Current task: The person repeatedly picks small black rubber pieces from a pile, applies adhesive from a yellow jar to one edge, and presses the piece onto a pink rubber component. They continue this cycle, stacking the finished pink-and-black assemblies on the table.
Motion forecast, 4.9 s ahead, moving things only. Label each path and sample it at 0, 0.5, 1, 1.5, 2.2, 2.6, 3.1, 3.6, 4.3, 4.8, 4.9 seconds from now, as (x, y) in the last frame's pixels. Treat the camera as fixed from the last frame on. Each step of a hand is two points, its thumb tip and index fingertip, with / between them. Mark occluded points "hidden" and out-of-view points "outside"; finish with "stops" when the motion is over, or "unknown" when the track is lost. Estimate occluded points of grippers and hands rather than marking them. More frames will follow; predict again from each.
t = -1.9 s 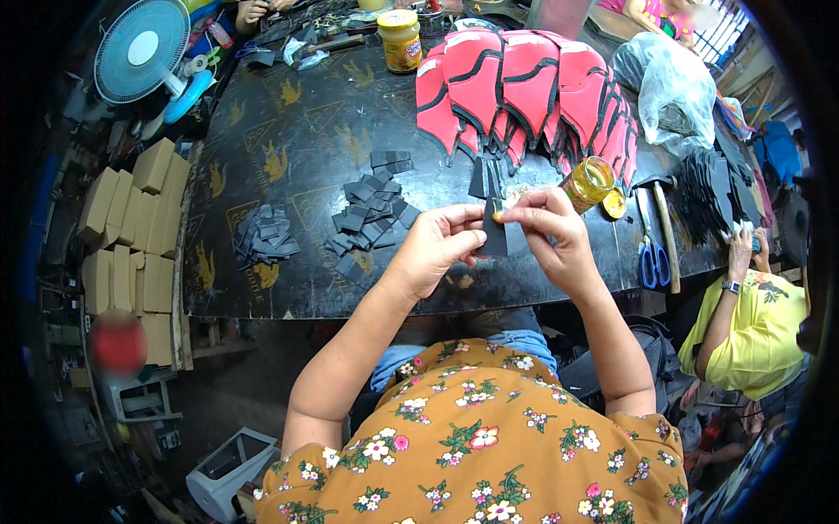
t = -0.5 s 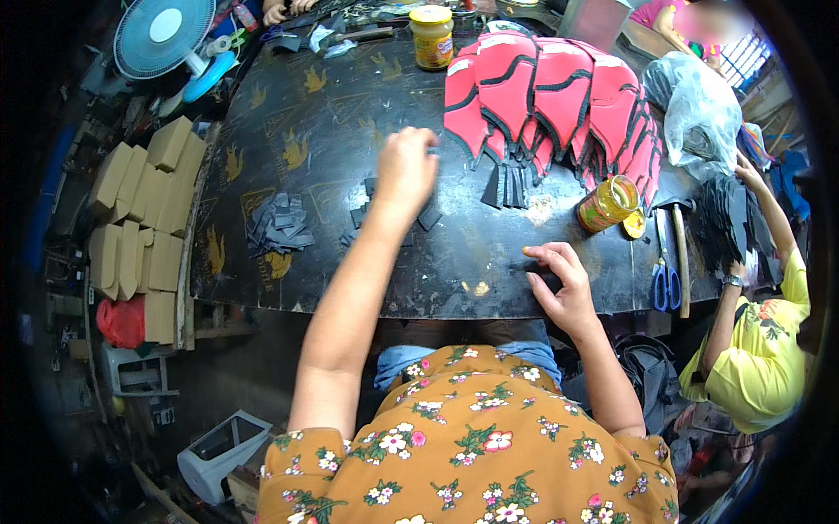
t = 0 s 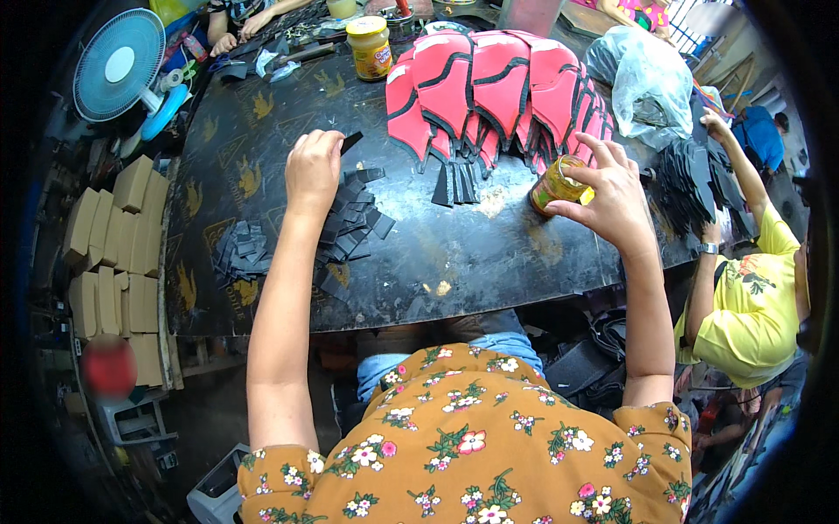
small black rubber piece: (350, 141) (469, 220) (478, 237) (465, 224) (426, 185) (426, 185) (426, 185) (426, 185) (426, 185) hidden hidden
small black rubber piece: (370, 174) (370, 174) (370, 174) (370, 174) (367, 169) (366, 167) (358, 132) (447, 207) (445, 207) (425, 186) (424, 186)
left hand: (340, 143)/(340, 139) (460, 227)/(462, 203) (468, 239)/(476, 218) (452, 225)/(457, 205) (383, 169)/(380, 162) (366, 179)/(362, 163) (350, 141)/(352, 133) (439, 207)/(440, 191) (435, 203)/(441, 191) (423, 184)/(416, 174) (421, 184)/(411, 174)
right hand: (557, 211)/(570, 175) (572, 227)/(577, 214) (512, 237)/(487, 220) (514, 262)/(493, 247) (502, 265)/(493, 239) (555, 219)/(564, 188) (564, 198)/(579, 175) (542, 231)/(528, 209) (506, 257)/(473, 245) (493, 256)/(478, 233) (493, 256)/(478, 232)

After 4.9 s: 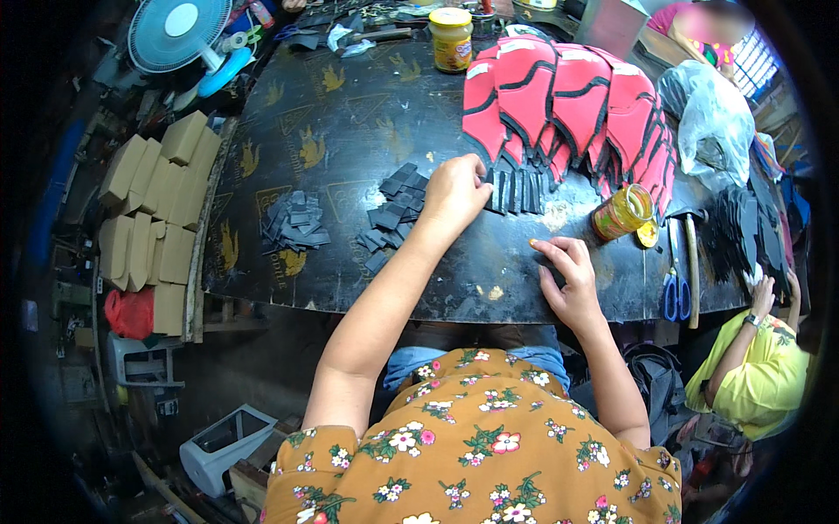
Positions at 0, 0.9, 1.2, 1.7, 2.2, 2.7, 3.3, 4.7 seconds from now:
small black rubber piece: hidden (390, 152) (476, 195) (531, 235) (504, 206) (479, 184) stops
small black rubber piece: hidden hidden hidden hidden hidden hidden (424, 181) (532, 235)
left hand: (486, 185)/(478, 172) (378, 157)/(379, 156) (462, 198)/(462, 183) (518, 239)/(521, 216) (492, 208)/(493, 192) (475, 186)/(468, 171) (415, 187)/(417, 171) (519, 234)/(524, 215)
right hand: (546, 270)/(538, 243) (619, 227)/(635, 203) (643, 239)/(655, 224) (558, 235)/(540, 203) (556, 281)/(535, 261) (553, 275)/(546, 248) (610, 244)/(626, 213) (566, 249)/(540, 224)

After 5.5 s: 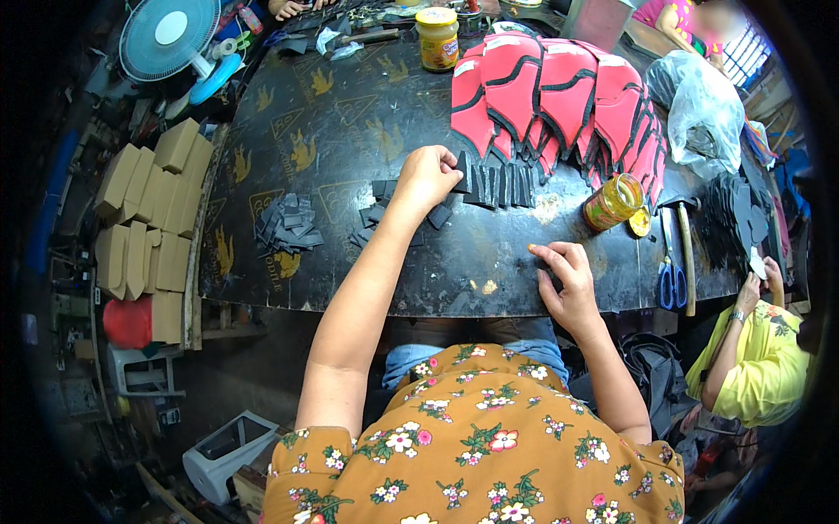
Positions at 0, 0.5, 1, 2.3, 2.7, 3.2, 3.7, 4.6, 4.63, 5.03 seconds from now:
small black rubber piece: hidden hidden (369, 207) (503, 230) (455, 175) stops
left hand: (456, 174)/(450, 164) (390, 189)/(393, 171) (382, 210)/(378, 200) (497, 239)/(493, 201) (455, 188)/(451, 160) (418, 162)/(420, 149) (419, 220)/(415, 202) (509, 238)/(510, 215) (510, 239)/(512, 216) (506, 230)/(510, 210)
right hand: (544, 273)/(535, 249) (550, 272)/(544, 245) (612, 225)/(630, 193) (539, 245)/(510, 223) (542, 273)/(525, 254) (542, 266)/(534, 239) (584, 240)/(602, 210) (589, 255)/(577, 233) (576, 251)/(562, 226) (551, 261)/(528, 239)

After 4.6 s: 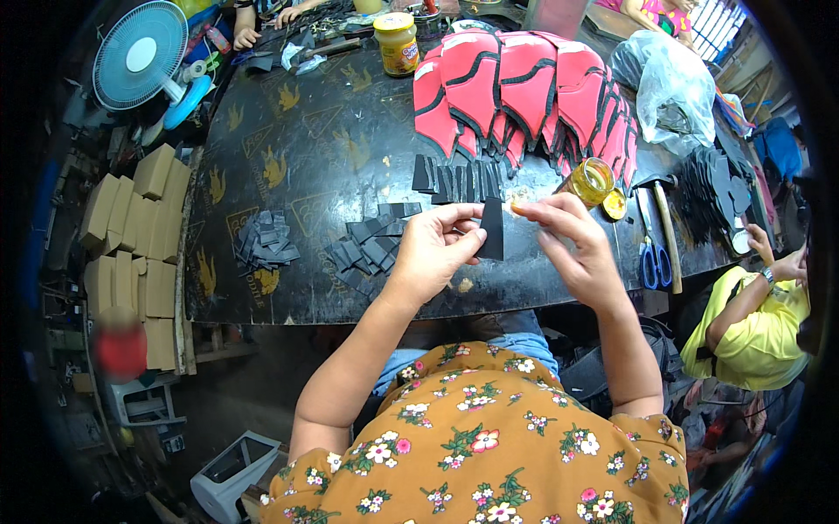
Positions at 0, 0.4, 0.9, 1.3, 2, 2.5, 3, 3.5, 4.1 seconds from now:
small black rubber piece: (492, 229) (482, 221) (479, 218) (401, 163) (410, 169) stops
small black rubber piece: hidden hidden hidden hidden hidden hidden hidden (380, 196) (478, 209)
left hand: (480, 231)/(481, 208) (475, 223)/(478, 203) (471, 220)/(473, 200) (401, 163)/(396, 154) (358, 186)/(358, 176) (341, 204)/(344, 194) (373, 225)/(368, 207) (365, 202)/(367, 196) (470, 211)/(470, 197)
right hand: (548, 237)/(530, 213) (524, 249)/(497, 229) (521, 247)/(493, 228) (532, 256)/(525, 229) (581, 227)/(590, 199) (585, 204)/(603, 172) (604, 209)/(617, 180) (552, 230)/(559, 189) (487, 212)/(510, 152)

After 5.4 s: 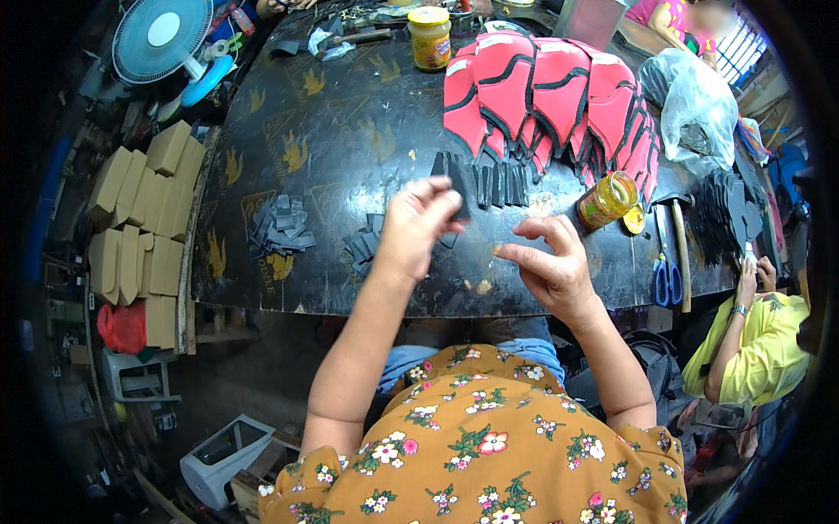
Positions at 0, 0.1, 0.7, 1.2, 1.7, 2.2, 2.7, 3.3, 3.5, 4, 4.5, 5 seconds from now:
small black rubber piece: (458, 191) (415, 157) (430, 173) (430, 173) (430, 173) (430, 173) (430, 173) hidden hidden hidden hidden hidden
small black rubber piece: hidden hidden hidden (447, 235) (497, 237) (519, 228) (515, 230) (428, 160) (421, 163) (410, 165) (418, 170) (418, 170)
left hand: (449, 190)/(449, 178) (415, 165)/(411, 154) (422, 177)/(416, 169) (441, 240)/(449, 225) (488, 241)/(494, 232) (512, 237)/(512, 213) (508, 233)/(510, 210) (428, 165)/(424, 151) (415, 165)/(412, 154) (406, 172)/(399, 159) (377, 184)/(375, 171) (404, 231)/(407, 211)
right hand: (526, 264)/(504, 245) (525, 268)/(508, 248) (521, 269)/(519, 234) (576, 244)/(597, 213) (609, 211)/(627, 193) (581, 249)/(569, 228) (550, 247)/(527, 226) (532, 274)/(513, 254) (522, 272)/(511, 247) (508, 275)/(502, 240) (509, 275)/(505, 239) (544, 265)/(547, 231)

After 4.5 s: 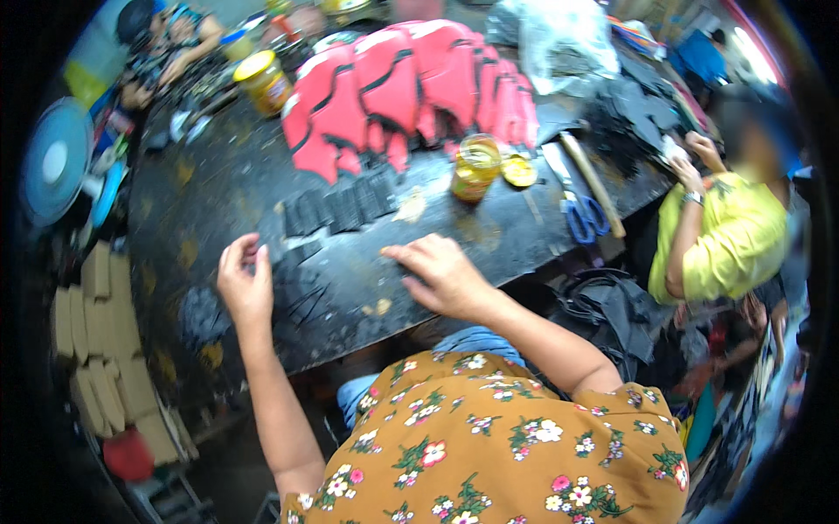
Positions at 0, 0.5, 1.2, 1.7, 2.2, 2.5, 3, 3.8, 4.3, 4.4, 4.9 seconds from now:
small black rubber piece: hidden hidden (293, 262) (340, 265) (333, 271) (327, 262) (279, 221) (271, 228) stops
small black rubber piece: hidden hidden hidden hidden hidden hidden hidden (313, 240) (339, 238) (349, 242) (366, 253)
left hand: (261, 248)/(255, 237) (297, 282)/(291, 263) (300, 263)/(298, 251) (348, 265)/(347, 244) (342, 265)/(347, 244) (333, 261)/(335, 242) (283, 220)/(276, 211) (306, 250)/(303, 245) (331, 246)/(328, 234) (340, 249)/(339, 236) (354, 255)/(359, 240)
right hand: (411, 282)/(389, 252) (436, 261)/(423, 229) (496, 163)/(507, 138) (407, 251)/(370, 240) (400, 264)/(355, 263) (405, 276)/(361, 271) (419, 269)/(398, 250) (483, 190)/(493, 153) (504, 193)/(507, 168) (482, 223)/(472, 205) (400, 240)/(358, 231)

